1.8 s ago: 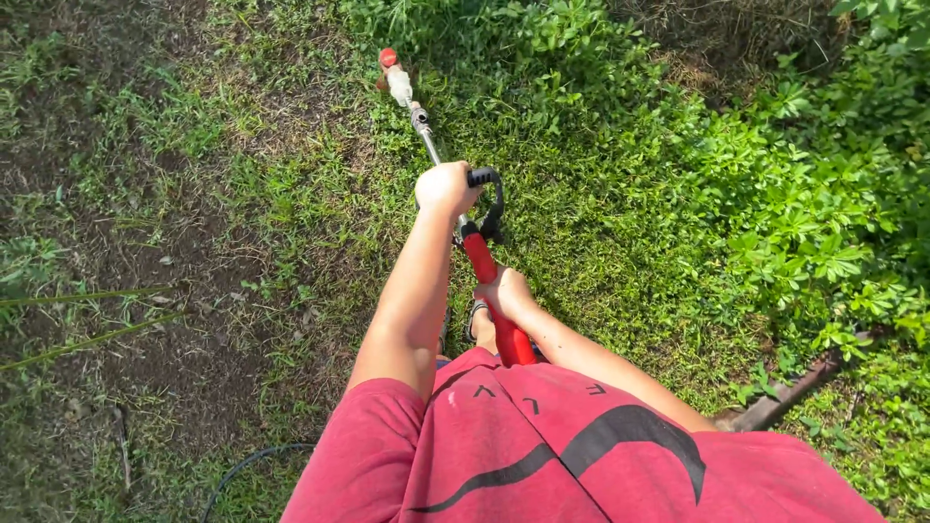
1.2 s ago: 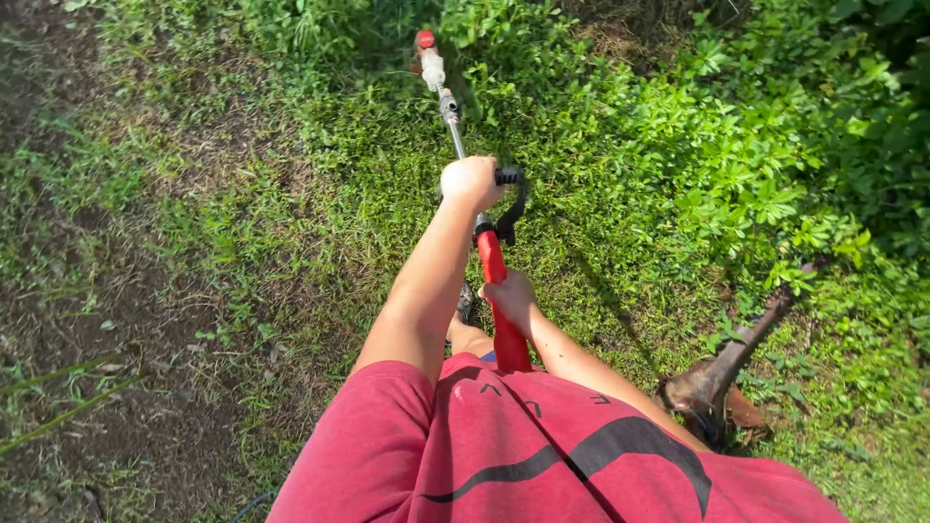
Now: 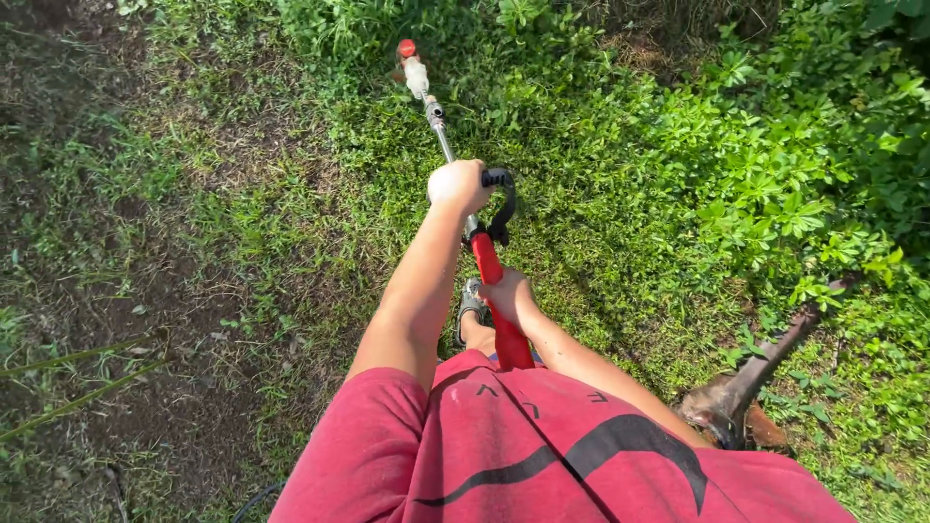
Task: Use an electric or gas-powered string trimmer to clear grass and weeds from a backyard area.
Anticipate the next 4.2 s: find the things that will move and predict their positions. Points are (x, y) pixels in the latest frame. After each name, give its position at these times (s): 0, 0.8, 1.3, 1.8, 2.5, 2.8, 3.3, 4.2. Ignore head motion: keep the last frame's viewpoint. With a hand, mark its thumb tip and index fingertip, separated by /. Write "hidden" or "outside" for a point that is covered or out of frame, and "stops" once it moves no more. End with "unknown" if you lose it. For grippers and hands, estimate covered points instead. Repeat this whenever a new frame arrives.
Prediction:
red string trimmer with black loop handle: (478, 234) (469, 249) (446, 251) (405, 226) (428, 252) (456, 283) (446, 272) (402, 262)
left hand: (490, 191)/(479, 181) (495, 224)/(488, 210) (469, 222)/(465, 210) (424, 188)/(416, 177) (456, 226)/(448, 214) (486, 262)/(483, 252) (476, 247)/(470, 236) (408, 223)/(398, 216)
right hand: (481, 292)/(490, 291) (448, 309)/(454, 310) (427, 308)/(436, 308) (401, 284)/(409, 287) (404, 311)/(415, 313) (415, 335)/(421, 343) (413, 327)/(424, 333) (409, 322)/(420, 318)

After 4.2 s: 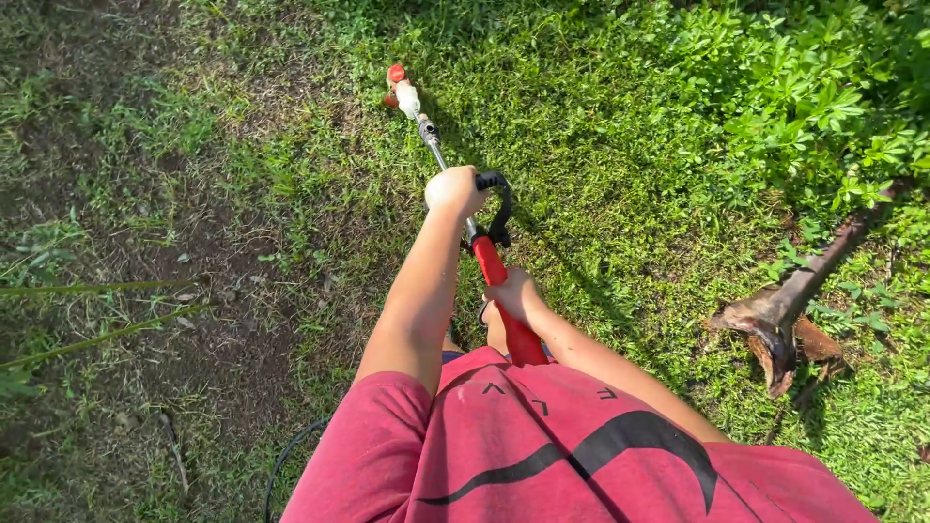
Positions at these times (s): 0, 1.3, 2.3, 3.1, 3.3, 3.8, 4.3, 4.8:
red string trimmer with black loop handle: (477, 235) (515, 279) (346, 310) (383, 288) (419, 284) (484, 291) (443, 275) (436, 268)
left hand: (483, 195)/(471, 188) (531, 244)/(519, 239) (341, 273)/(327, 267) (386, 250)/(372, 244) (424, 248)/(416, 238) (499, 259)/(489, 248) (448, 236)/(442, 226) (443, 229)/(435, 220)
right hand: (486, 295)/(496, 290) (509, 343)/(522, 341) (369, 368)/(383, 360) (398, 348)/(412, 345) (427, 345)/(438, 342) (476, 354)/(485, 354) (449, 336)/(456, 335) (442, 326)/(451, 323)

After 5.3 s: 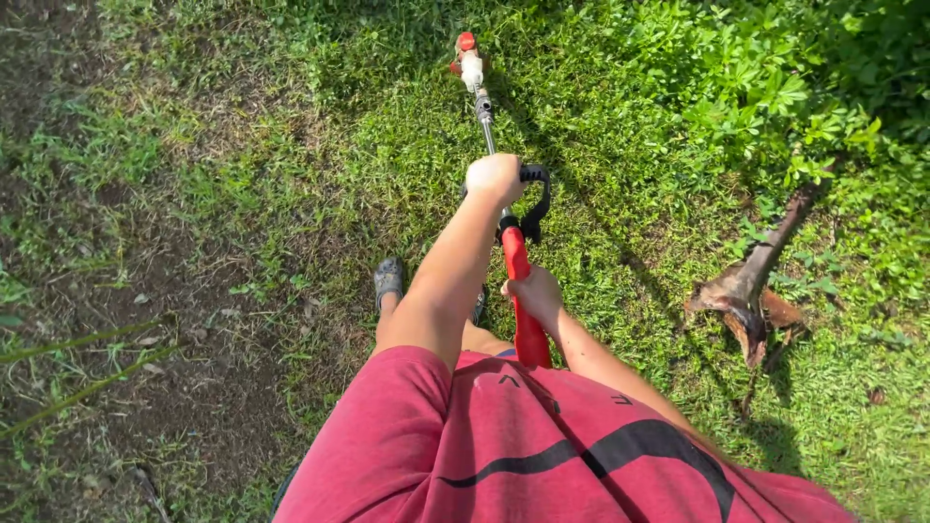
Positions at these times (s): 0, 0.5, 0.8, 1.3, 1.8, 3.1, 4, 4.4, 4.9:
red string trimmer with black loop handle: (509, 224) (450, 200) (408, 193) (434, 188) (456, 195) (362, 167) (463, 244) (466, 256) (447, 201)
left hand: (522, 185)/(509, 180) (457, 157)/(444, 149) (414, 148)/(398, 143) (451, 148)/(439, 138) (471, 158)/(461, 150) (377, 123)/(361, 112) (499, 232)/(494, 216) (501, 245)/(499, 230) (479, 181)/(470, 164)
right hand: (505, 288)/(515, 285) (461, 263)/(472, 262) (421, 254)/(432, 252) (434, 252)/(445, 250) (445, 259)/(457, 260) (361, 231)/(378, 225) (418, 286)/(423, 293) (419, 292)/(423, 299) (411, 247)/(416, 260)

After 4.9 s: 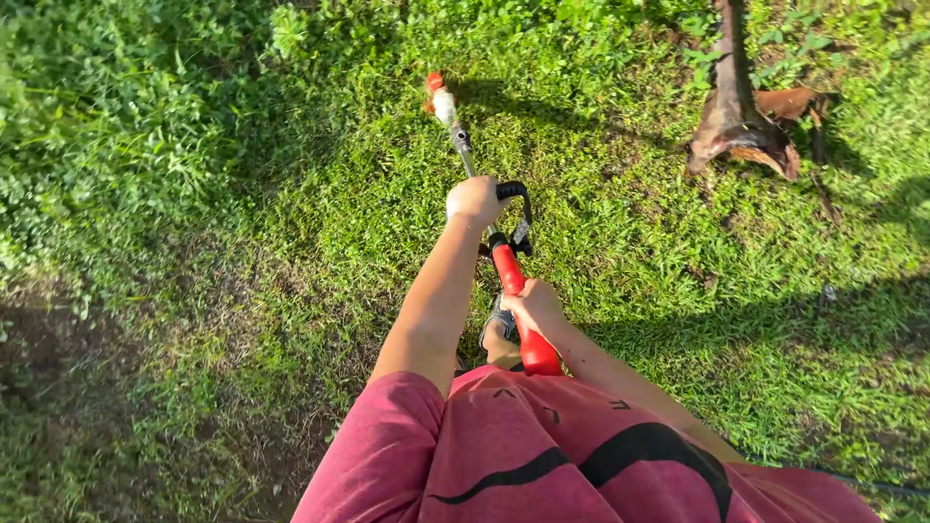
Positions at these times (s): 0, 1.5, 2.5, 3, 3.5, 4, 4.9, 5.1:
red string trimmer with black loop handle: (498, 243) (527, 229) (462, 262) (515, 263) (498, 261) (447, 284) (516, 279) (534, 273)
left hand: (508, 205)/(491, 198) (537, 192)/(525, 184) (463, 222)/(448, 222) (522, 225)/(506, 219) (502, 223)/(491, 220) (435, 247)/(423, 246) (515, 241)/(504, 233) (536, 236)/(521, 229)
right hand: (503, 302)/(516, 307) (525, 290)/(538, 294) (481, 321)/(494, 315) (521, 325)/(541, 321) (509, 323)/(527, 323) (475, 336)/(492, 328) (536, 338)/(547, 330) (552, 336)/(567, 332)

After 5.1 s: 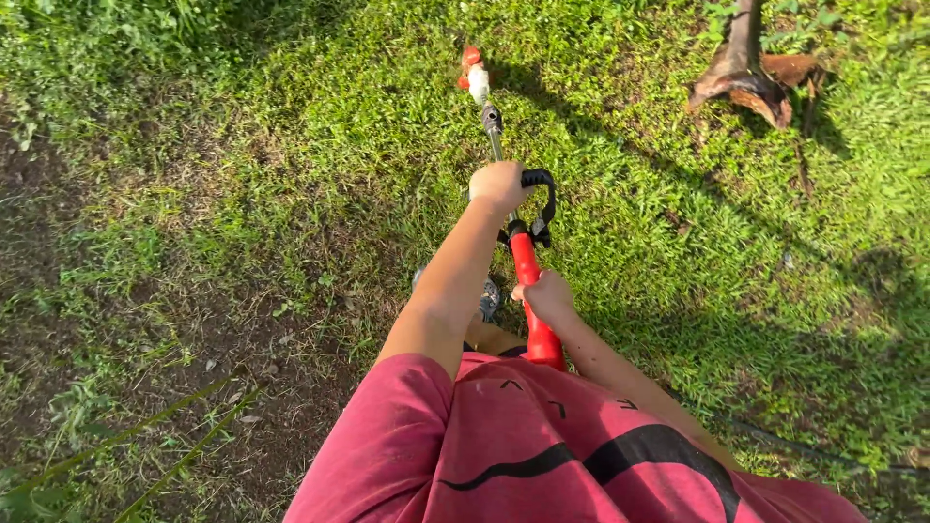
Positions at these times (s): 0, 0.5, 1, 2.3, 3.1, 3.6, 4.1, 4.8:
red string trimmer with black loop handle: (517, 230) (487, 229) (443, 240) (432, 214) (413, 200) (452, 193) (460, 214) (429, 183)
left hand: (532, 193)/(518, 182) (497, 189)/(484, 178) (443, 199)/(429, 192) (430, 172)/(417, 170) (407, 156)/(393, 158) (466, 154)/(455, 145) (490, 185)/(480, 171) (450, 149)/(440, 138)
right hand: (515, 295)/(529, 294) (494, 294)/(508, 294) (461, 298)/(474, 290) (448, 274)/(457, 267) (435, 259)/(443, 252) (447, 258)/(464, 261) (433, 274)/(444, 276) (413, 244)/(430, 250)

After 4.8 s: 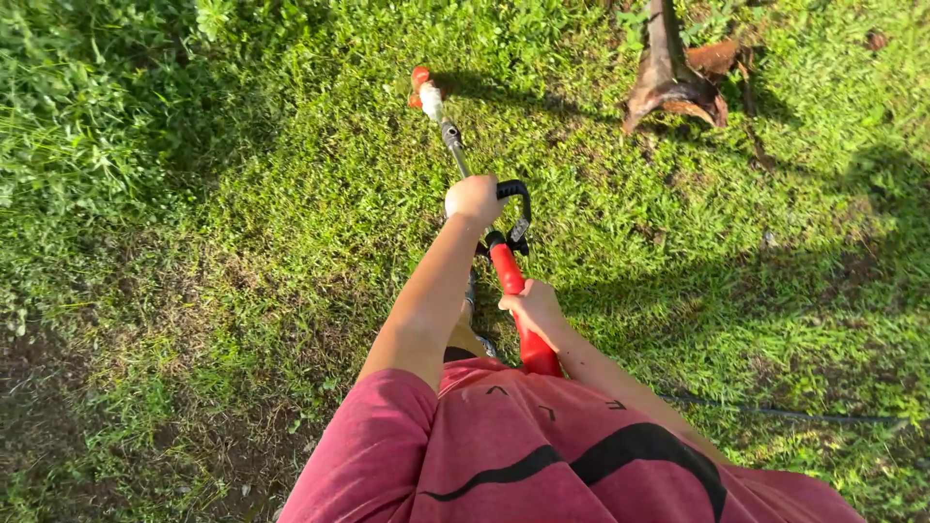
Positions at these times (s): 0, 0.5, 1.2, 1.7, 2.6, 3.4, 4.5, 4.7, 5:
red string trimmer with black loop handle: (496, 241) (519, 236) (535, 199) (506, 183) (542, 204) (524, 197) (602, 192) (613, 192) (568, 186)
left hand: (505, 204)/(491, 196) (537, 196)/(522, 189) (548, 161)/(536, 150) (503, 137)/(487, 138) (553, 161)/(540, 157) (524, 153)/(508, 153) (608, 148)/(586, 148) (619, 149)/(602, 144) (569, 143)/(552, 140)
right hand: (501, 303)/(516, 302) (516, 298)/(524, 299) (532, 265)/(545, 272) (533, 240)/(544, 233) (540, 269)/(557, 270) (546, 258)/(562, 251) (613, 258)/(627, 251) (620, 260)/(639, 257) (585, 250)/(603, 245)

